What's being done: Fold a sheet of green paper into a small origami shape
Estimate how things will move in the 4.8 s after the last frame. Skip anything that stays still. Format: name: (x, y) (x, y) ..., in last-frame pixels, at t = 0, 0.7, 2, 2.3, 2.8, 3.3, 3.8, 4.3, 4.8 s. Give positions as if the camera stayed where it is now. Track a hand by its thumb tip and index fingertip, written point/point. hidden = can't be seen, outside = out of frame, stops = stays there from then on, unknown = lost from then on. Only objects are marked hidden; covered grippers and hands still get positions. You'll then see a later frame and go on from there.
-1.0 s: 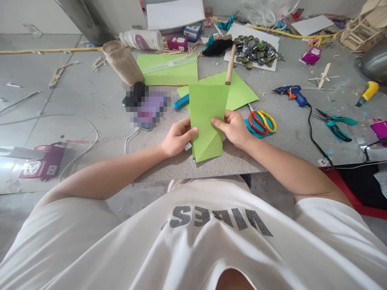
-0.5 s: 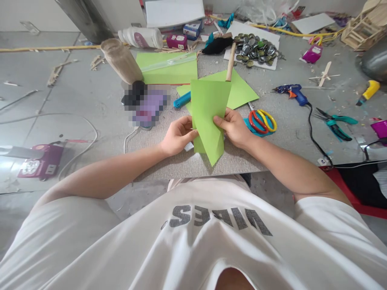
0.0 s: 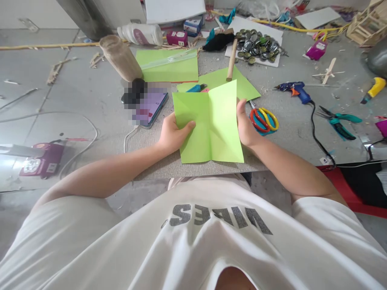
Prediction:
folded green paper: (209, 125) (195, 117) (195, 114) (199, 117) (200, 114) (199, 115) (198, 117) (200, 116) (196, 114)
left hand: (196, 122)/(189, 117) (187, 115)/(199, 114) (182, 104)/(179, 104) (186, 112)/(181, 110) (202, 129)/(197, 125) (202, 127)/(194, 124) (200, 124)/(194, 125) (200, 129)/(194, 125) (197, 119)/(195, 121)
right hand: (238, 97)/(211, 100) (220, 130)/(206, 129) (215, 126)/(214, 131) (216, 118)/(221, 124) (215, 113)/(220, 120) (213, 114)/(215, 116) (209, 115)/(216, 119) (216, 113)/(218, 117) (211, 117)/(215, 120)

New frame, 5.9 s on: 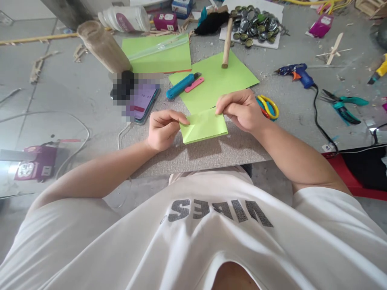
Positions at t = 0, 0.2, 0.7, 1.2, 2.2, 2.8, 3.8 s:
folded green paper: (204, 126) (205, 127) (198, 148) (193, 143) (192, 147) (193, 146) (192, 143)
left hand: (184, 124)/(184, 126) (186, 127)/(189, 131) (216, 148)/(212, 144) (209, 151)/(209, 143) (209, 152)/(210, 146) (210, 155)/(209, 145) (208, 148)/(206, 143)
right hand: (217, 110)/(217, 115) (219, 110)/(216, 115) (203, 136)/(192, 121) (208, 144)/(207, 141) (209, 143)/(207, 146) (211, 141)/(209, 145) (209, 140)/(206, 144)

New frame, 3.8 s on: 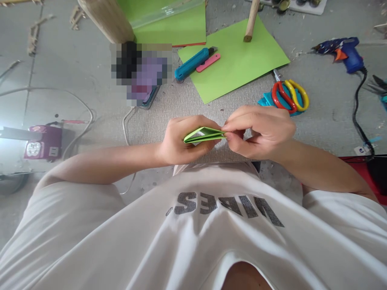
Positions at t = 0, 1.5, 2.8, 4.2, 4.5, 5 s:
folded green paper: (204, 135) (202, 135) (203, 139) (223, 114) (223, 103) (214, 119)
left hand: (222, 142)/(220, 136) (224, 140)/(219, 134) (218, 142)/(227, 135) (218, 141)/(210, 108) (211, 145)/(210, 93) (204, 126)/(209, 103)
right hand: (224, 133)/(220, 138) (221, 134)/(220, 135) (222, 139)/(222, 142) (241, 100)/(241, 105) (238, 87)/(240, 99) (225, 114)/(227, 115)

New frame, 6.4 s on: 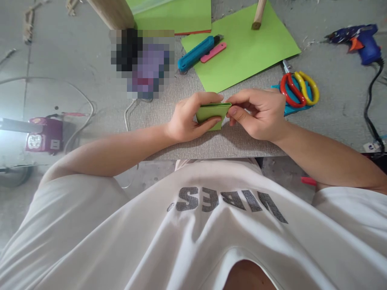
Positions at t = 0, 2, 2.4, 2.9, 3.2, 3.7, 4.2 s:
folded green paper: (213, 114) (213, 126) (212, 125) (209, 120) (209, 121) (211, 125) (212, 124)
right hand: (227, 110)/(219, 111) (212, 109)/(222, 115) (222, 114)/(223, 123) (222, 120)/(231, 117) (224, 117)/(229, 124) (224, 116)/(226, 124) (226, 117)/(227, 120)

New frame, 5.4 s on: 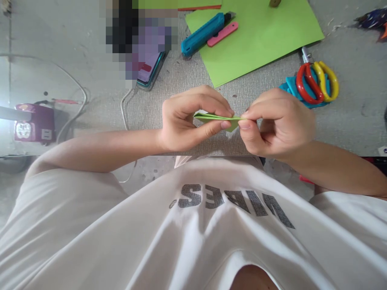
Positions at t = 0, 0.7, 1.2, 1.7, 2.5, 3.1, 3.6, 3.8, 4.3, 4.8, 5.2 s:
folded green paper: (219, 119) (231, 121) (223, 120) (218, 133) (220, 133) (216, 132) (217, 139) (223, 139) (232, 129) (231, 123) (229, 127)
left hand: (231, 129)/(235, 121) (218, 135)/(230, 127) (229, 143)/(237, 119) (230, 142)/(236, 136) (226, 137)/(238, 134) (227, 142)/(237, 127) (225, 164)/(230, 138) (220, 163)/(229, 132) (234, 126)/(232, 128) (229, 108)/(234, 107) (229, 115)/(230, 117)
right hand: (224, 134)/(237, 127) (234, 141)/(234, 133) (225, 135)/(234, 125) (241, 138)/(236, 142) (241, 128)/(235, 140) (224, 118)/(219, 132) (221, 142)/(225, 137) (220, 132)/(226, 135) (231, 117)/(238, 122) (249, 93)/(248, 105) (209, 111)/(212, 90)

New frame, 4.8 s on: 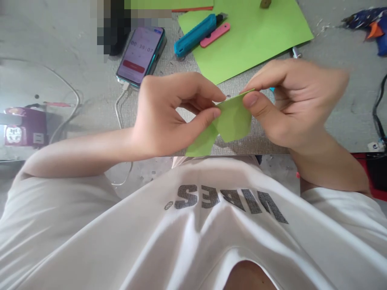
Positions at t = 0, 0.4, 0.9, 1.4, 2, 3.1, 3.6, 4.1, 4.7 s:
folded green paper: (223, 123) (221, 127) (222, 133) (218, 132) (213, 108) (239, 71) (258, 46) (270, 55) (254, 43)
left hand: (221, 108)/(225, 107) (221, 115)/(223, 116) (232, 116)/(215, 125) (224, 106)/(211, 120) (225, 69)/(191, 90) (218, 90)/(203, 80) (210, 84)/(210, 84) (201, 91)/(204, 95) (208, 96)/(212, 93)
right hand: (239, 93)/(239, 105) (200, 112)/(203, 90) (218, 110)/(223, 112) (218, 107)/(227, 110) (241, 88)/(264, 103) (269, 77)/(253, 68) (256, 96)/(251, 79) (254, 100)/(244, 92) (246, 98)/(243, 96)

